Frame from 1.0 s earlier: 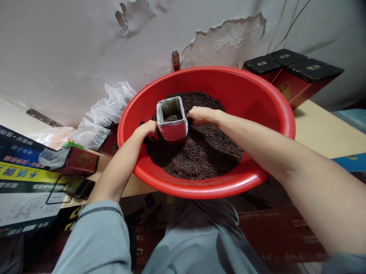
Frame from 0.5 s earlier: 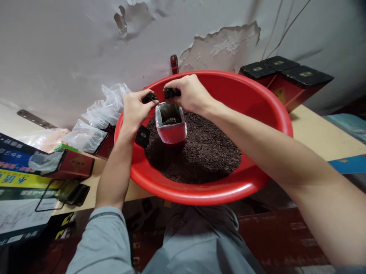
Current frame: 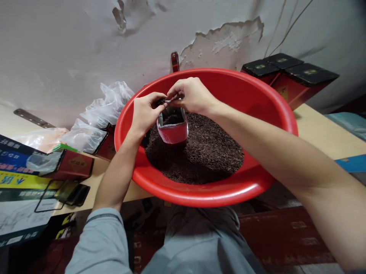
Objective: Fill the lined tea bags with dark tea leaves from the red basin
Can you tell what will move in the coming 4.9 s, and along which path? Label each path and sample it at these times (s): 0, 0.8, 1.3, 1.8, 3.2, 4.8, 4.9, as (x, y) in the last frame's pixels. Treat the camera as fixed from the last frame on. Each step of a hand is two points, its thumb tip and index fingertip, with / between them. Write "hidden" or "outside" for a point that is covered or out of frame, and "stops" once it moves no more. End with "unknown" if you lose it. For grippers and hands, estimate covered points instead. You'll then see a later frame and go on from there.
left hand: (167, 105)/(169, 99) (151, 99)/(152, 93) unknown
right hand: (167, 103)/(165, 101) (168, 107)/(166, 105) (168, 100)/(166, 96) (196, 139)/(189, 126) (179, 98)/(175, 89) (194, 144)/(184, 133) (195, 145)/(186, 134)

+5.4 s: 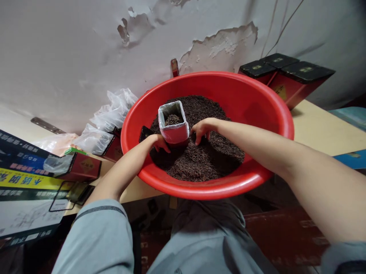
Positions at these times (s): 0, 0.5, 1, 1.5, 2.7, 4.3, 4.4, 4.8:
left hand: (172, 160)/(174, 149) (163, 138)/(162, 133) (164, 98)/(160, 96) unknown
right hand: (196, 149)/(190, 138) (190, 132)/(186, 125) (166, 101)/(165, 96) (163, 107)/(161, 101) (168, 104)/(164, 103) (199, 151)/(191, 141) (200, 149)/(192, 140) (190, 110)/(185, 111)

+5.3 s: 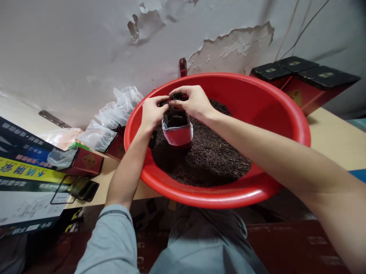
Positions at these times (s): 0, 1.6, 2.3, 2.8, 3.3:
right hand: (169, 102)/(167, 96) (205, 146)/(196, 140) (203, 154)/(196, 144) (192, 117)/(189, 110) (168, 102)/(168, 94)

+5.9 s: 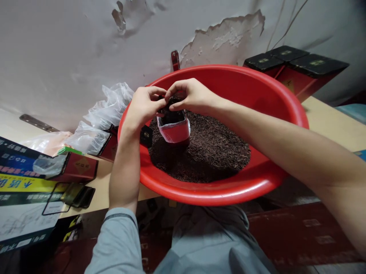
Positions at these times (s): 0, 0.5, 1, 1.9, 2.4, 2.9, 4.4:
red tea tin with plastic liner: (174, 125) (174, 125) (176, 123) (172, 121) (181, 121) (177, 123) (177, 121)
left hand: (168, 103)/(172, 97) (165, 100)/(171, 97) (172, 119)/(175, 117) (173, 117)/(176, 115) (181, 109)/(178, 94) (181, 106)/(176, 97) (176, 81)/(177, 88)
right hand: (165, 110)/(163, 100) (171, 101)/(170, 95) unknown

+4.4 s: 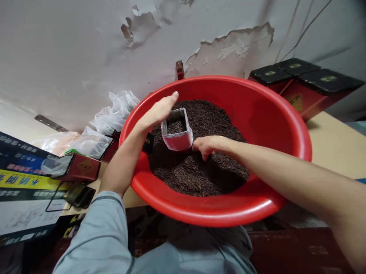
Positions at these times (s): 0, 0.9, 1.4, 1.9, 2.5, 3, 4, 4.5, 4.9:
left hand: (177, 95)/(179, 99) (166, 146)/(166, 122) unknown

